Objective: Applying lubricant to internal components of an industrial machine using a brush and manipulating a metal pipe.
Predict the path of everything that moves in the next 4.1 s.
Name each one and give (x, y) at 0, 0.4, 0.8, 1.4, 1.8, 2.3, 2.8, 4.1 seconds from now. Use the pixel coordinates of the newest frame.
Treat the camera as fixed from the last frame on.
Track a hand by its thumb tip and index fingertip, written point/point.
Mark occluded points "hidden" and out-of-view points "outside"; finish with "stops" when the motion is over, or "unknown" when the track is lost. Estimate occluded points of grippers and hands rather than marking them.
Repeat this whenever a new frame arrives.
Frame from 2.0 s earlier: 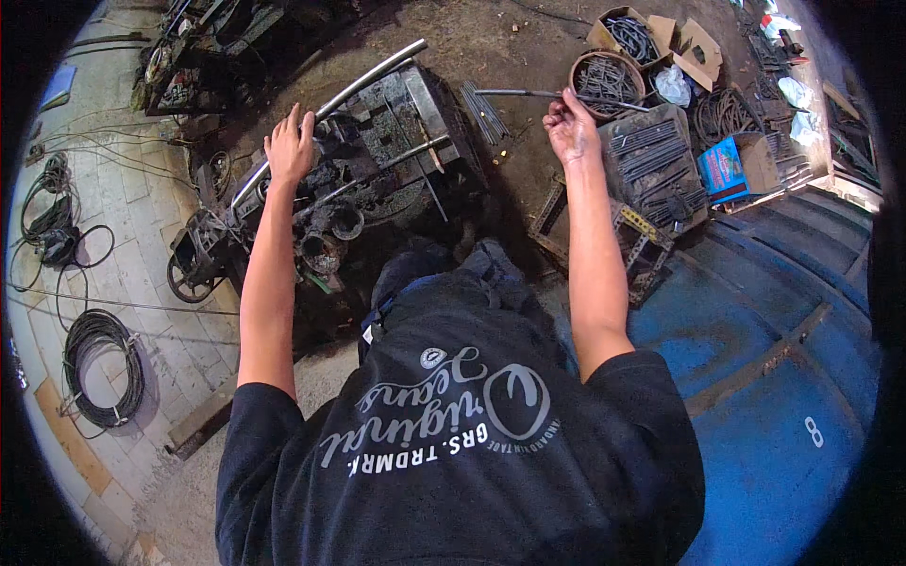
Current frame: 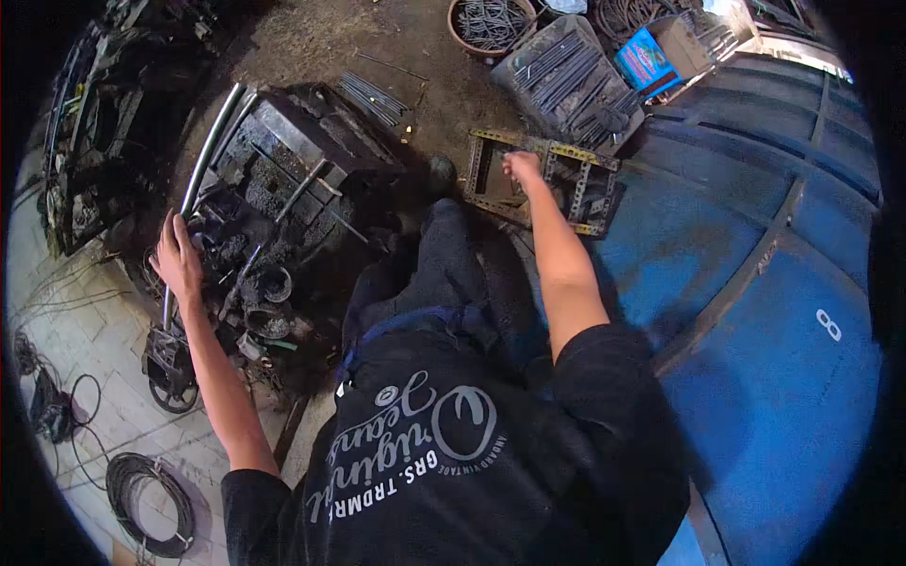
thin steel rod: hidden hidden hidden (571, 89) (444, 68) (316, 137) (309, 122) (287, 131)
long steel pipe handle: (190, 198) (152, 266) (146, 281) (154, 284) (200, 208) (200, 207) (205, 200) (208, 190)
left hand: (178, 220)/(171, 210) (149, 260)/(141, 264) (135, 276)/(152, 265) (144, 279)/(150, 273) (173, 239)/(176, 235) (191, 256)/(183, 262) (202, 239)/(192, 252) (182, 299)/(171, 287)
right hand: (503, 156)/(502, 162) (540, 107)/(538, 106) (535, 94)/(538, 96) (563, 88)/(556, 94) (480, 92)/(486, 105) (342, 131)/(357, 117) (316, 119)/(328, 103) (298, 125)/(286, 125)

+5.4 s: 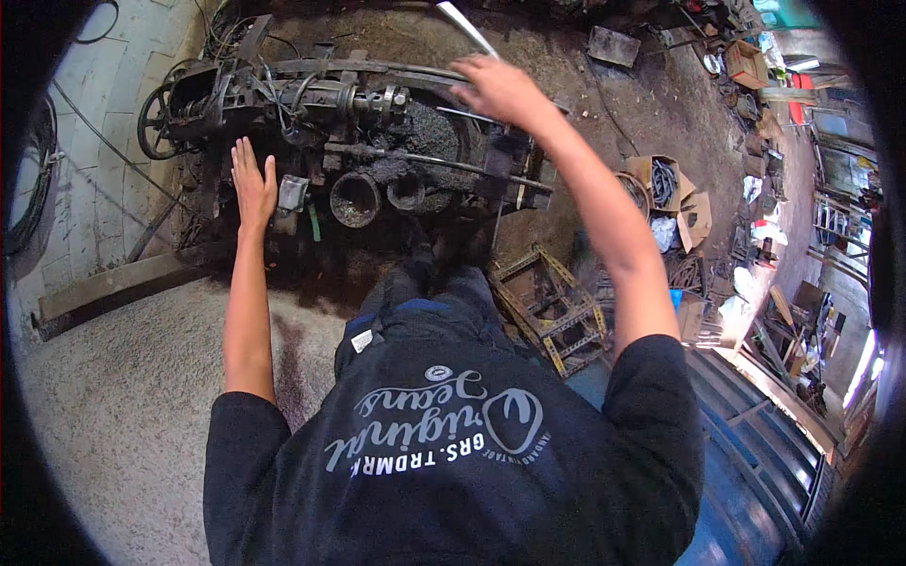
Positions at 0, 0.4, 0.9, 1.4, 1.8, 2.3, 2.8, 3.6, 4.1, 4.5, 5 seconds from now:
long steel pipe handle: (498, 62) (510, 95) (510, 100) (521, 104) (523, 105) (537, 117) stops
red-handled brush: (520, 192) (520, 192) (520, 192) (520, 192) (520, 192) (520, 192) (513, 191) (478, 218) (459, 150) (461, 142) (453, 140)
left hand: (270, 156)/(244, 137) (270, 183)/(246, 166) (276, 177)/(253, 156) (429, 60)/(404, 63) (444, 37)/(422, 37) (416, 53)/(416, 38) (322, 217)/(308, 184) (326, 219)/(308, 193) (322, 80)/(313, 59) stops
right hand: (452, 86)/(458, 65) (544, 139)/(567, 114) (464, 112)/(467, 81) (604, 161)/(607, 153) (580, 187)/(585, 187) (605, 181)/(617, 183) (508, 198)/(516, 198) (486, 248)/(477, 250) (458, 176)/(446, 181) (458, 169)/(455, 172) (450, 163)/(450, 170)

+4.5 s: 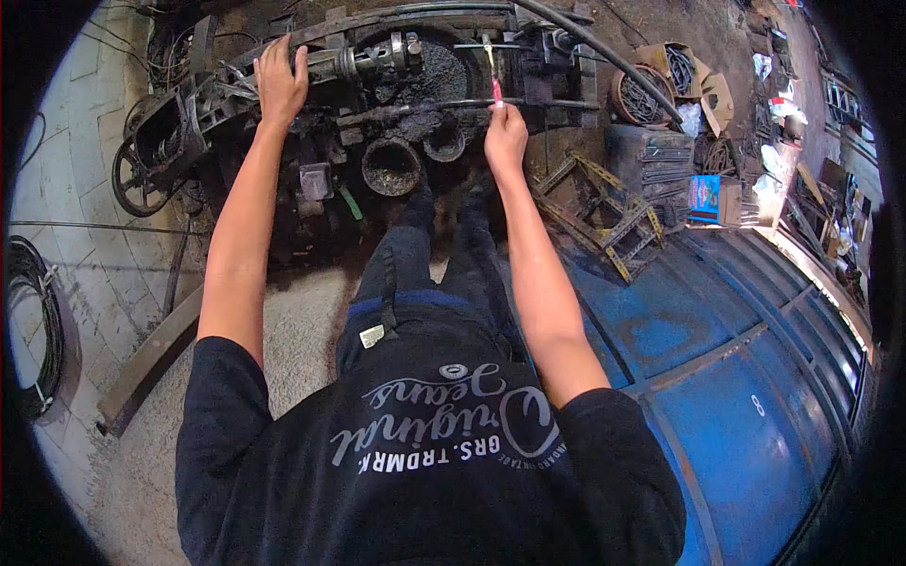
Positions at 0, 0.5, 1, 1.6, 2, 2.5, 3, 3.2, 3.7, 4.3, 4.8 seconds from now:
red-handled brush: (494, 75) (483, 73) (477, 73) (467, 75) (496, 69) (498, 69) (483, 87) (479, 78) (491, 78) (499, 74) (501, 71)
right hand: (500, 105)/(495, 107) (488, 100)/(488, 106) (480, 98)/(481, 106) (469, 103)/(471, 111) (498, 94)/(500, 103) (500, 94)/(501, 104) (485, 105)/(477, 115) (482, 88)/(477, 98) (494, 106)/(493, 113) (502, 98)/(503, 108) (501, 97)/(501, 107)

